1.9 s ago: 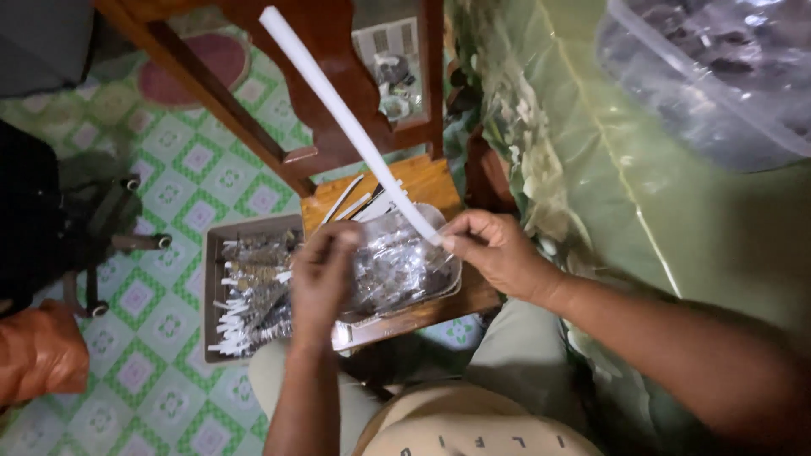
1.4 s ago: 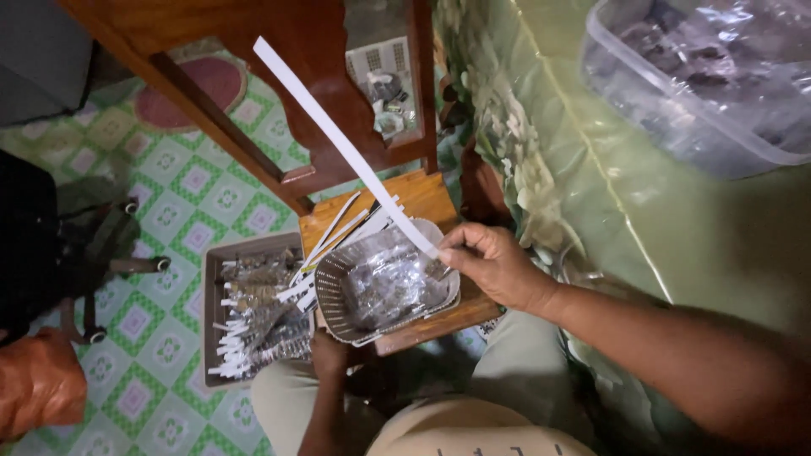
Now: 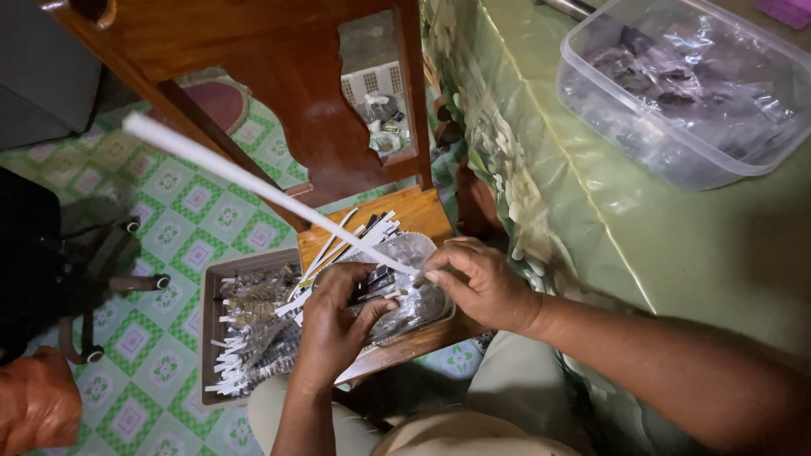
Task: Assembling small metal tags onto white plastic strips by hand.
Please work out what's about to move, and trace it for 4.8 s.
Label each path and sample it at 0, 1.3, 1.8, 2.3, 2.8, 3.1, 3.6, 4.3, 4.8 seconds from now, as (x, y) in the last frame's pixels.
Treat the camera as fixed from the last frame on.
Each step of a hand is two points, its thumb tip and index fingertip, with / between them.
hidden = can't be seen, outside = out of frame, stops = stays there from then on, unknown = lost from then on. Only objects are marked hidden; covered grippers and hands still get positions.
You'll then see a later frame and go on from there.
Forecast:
long white strip: (260, 187) (236, 226) (273, 207) (262, 216) (263, 208) (260, 226) (268, 221) (314, 216) (331, 178)
small dark stapler: (378, 286) (383, 294) (379, 301) (380, 300) (382, 299) (391, 302) (393, 303) (389, 290) (302, 288)
small clear packet: (426, 281) (427, 293) (424, 292) (428, 290) (433, 288) (437, 291) (439, 291) (442, 273) (451, 261)
left hand: (396, 305)/(374, 271) (409, 305)/(399, 278) (413, 316)/(403, 292) (416, 315)/(402, 292) (416, 309)/(395, 295) (418, 306)/(409, 281) (419, 306)/(404, 304) (415, 300)/(397, 285) (326, 291)/(309, 283)
right hand: (431, 272)/(429, 270) (427, 287)/(429, 272) (423, 297)/(425, 277) (420, 298)/(422, 278) (424, 306)/(422, 269) (418, 319)/(411, 281) (416, 318)/(420, 290) (431, 293)/(415, 253) (431, 279)/(428, 254)

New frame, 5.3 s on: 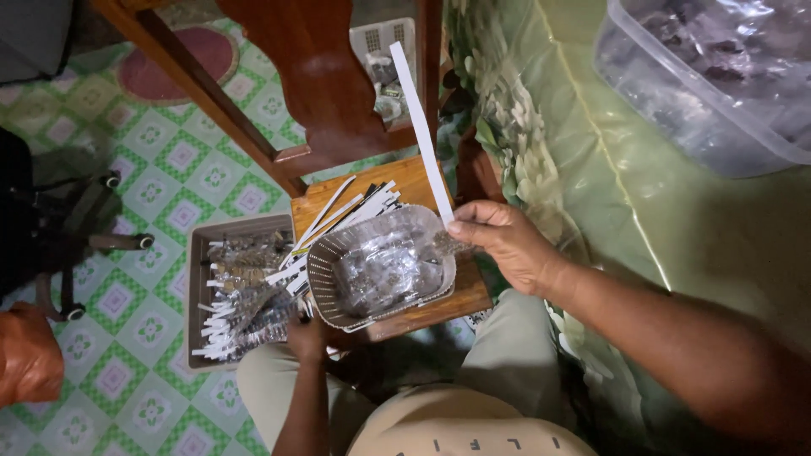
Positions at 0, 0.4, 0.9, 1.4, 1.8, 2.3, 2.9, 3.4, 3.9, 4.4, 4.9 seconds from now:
long white strip: (423, 137) (442, 147) (442, 119) (438, 125) (434, 120) (429, 121) (427, 120) (409, 107) (376, 114) (403, 126) (395, 134)
small clear packet: hidden hidden hidden hidden hidden hidden (387, 252) (409, 260) (422, 268) stops
left hand: (319, 305)/(306, 313) (337, 321)/(325, 322) (310, 306)/(303, 308) (370, 252)/(368, 242) (407, 259)/(410, 236) (392, 279)/(384, 273) (383, 259)/(380, 252) (403, 268)/(406, 258) (412, 278)/(418, 270) (375, 266)/(389, 255) (413, 269)/(412, 268)
right hand: (451, 226)/(448, 218) (451, 226)/(460, 222) (452, 224)/(457, 218) (450, 226)/(455, 218) (446, 227)/(450, 218) (445, 228)/(449, 220) (448, 229)/(449, 209) (452, 230)/(425, 227) (429, 270)/(420, 257) (431, 254)/(433, 254) (428, 264)/(429, 258)

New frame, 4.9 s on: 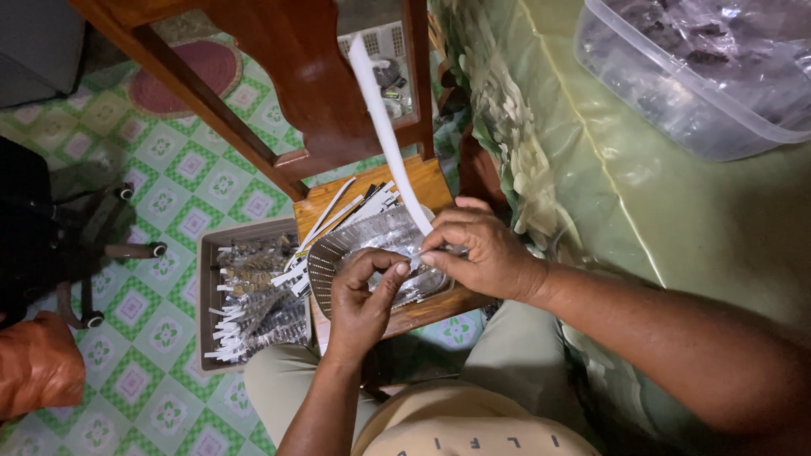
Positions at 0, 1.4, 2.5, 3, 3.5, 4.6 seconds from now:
long white strip: (384, 133) (377, 146) (339, 138) (325, 131) stops
small clear packet: (416, 260) (421, 241) (423, 238) (433, 250) stops
left hand: (407, 265)/(407, 264) (407, 239)/(404, 240) (413, 243)/(408, 254) (418, 243)/(413, 254) (418, 242)/(414, 252) (415, 241)/(412, 243)
right hand: (421, 259)/(422, 253) (440, 243)/(405, 203) (440, 246)/(408, 211) (432, 253)/(428, 241) (434, 250)/(429, 242) (436, 246)/(432, 237)

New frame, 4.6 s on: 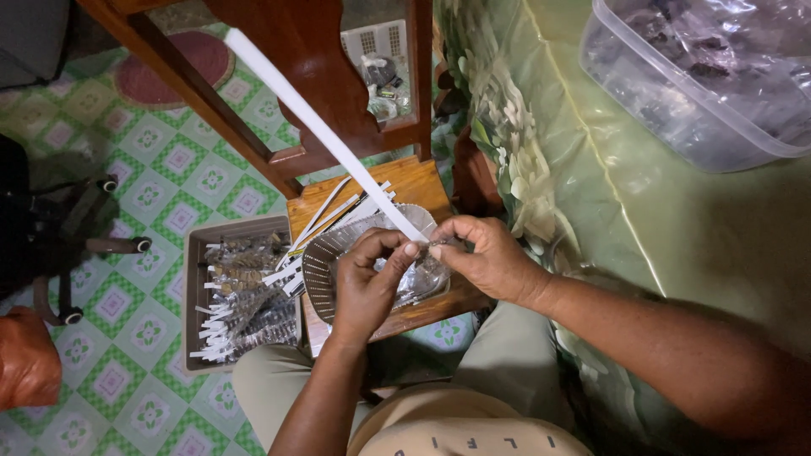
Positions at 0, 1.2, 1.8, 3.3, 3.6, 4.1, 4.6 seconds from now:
long white strip: (323, 133) (340, 132) (288, 156) (220, 350) (220, 346) (228, 342) (293, 276)
small dark stapler: hidden hidden (306, 288) (393, 270) (394, 272) (400, 277) (398, 284)
left hand: (414, 243)/(411, 246) (325, 310)/(315, 313) (310, 294)/(292, 279) (410, 284)/(394, 257) (405, 287)/(395, 259) (416, 293)/(403, 266) (414, 294)/(399, 281)
right hand: (435, 249)/(430, 240) (435, 244)/(433, 237) (432, 260)/(431, 251) (430, 269)/(424, 268) (430, 271)/(425, 268) (418, 292)/(416, 256) (416, 292)/(417, 264)

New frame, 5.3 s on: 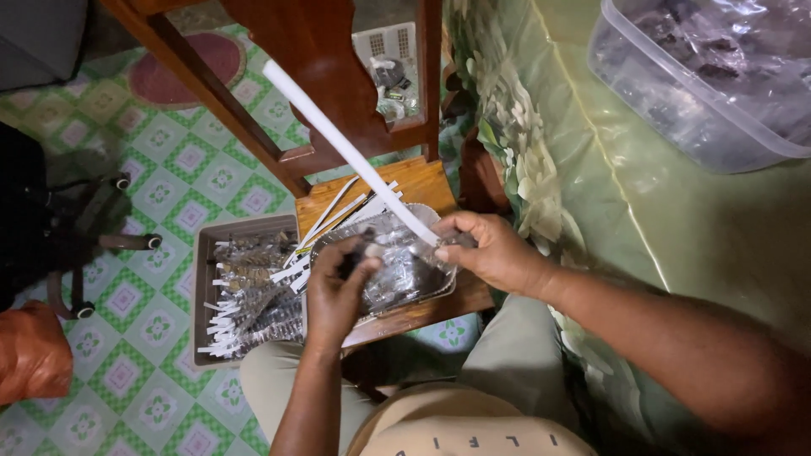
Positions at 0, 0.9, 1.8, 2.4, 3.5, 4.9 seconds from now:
long white strip: (351, 155) (388, 111) (395, 117) (385, 118) (377, 115) (362, 115)
left hand: (384, 263)/(366, 245) (339, 313)/(325, 317) (348, 251)/(341, 243) (377, 270)/(374, 266) (373, 268)/(378, 265) (384, 264)/(386, 249)
right hand: (437, 253)/(429, 227) (447, 221)/(444, 214) (447, 219)/(442, 210) (445, 221)/(441, 209) stops

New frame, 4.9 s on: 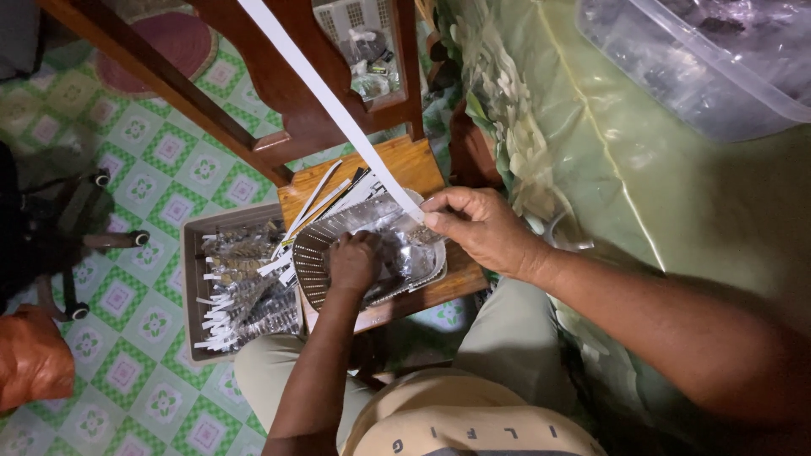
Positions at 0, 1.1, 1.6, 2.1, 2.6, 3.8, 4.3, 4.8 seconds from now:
long white strip: (329, 104) (330, 107) (356, 108) (358, 120) (322, 153) (252, 127) (264, 133) (276, 137)
small clear packet: hidden (385, 237) (388, 234) (403, 246) (402, 261) (407, 226) (415, 231) (418, 233)
left hand: (375, 255)/(375, 239) (381, 239)/(383, 236) (374, 234)/(375, 227) (393, 255)/(392, 247) (391, 265)/(391, 264) (384, 226)/(383, 231) (393, 231)/(391, 240) (402, 233)/(400, 242)
right hand: (425, 219)/(419, 207) (425, 218)/(420, 208) (432, 211)/(424, 165) (425, 229)/(407, 224) (410, 256)/(405, 250) (421, 240)/(393, 192) (414, 237)/(410, 227) (422, 236)/(420, 227)

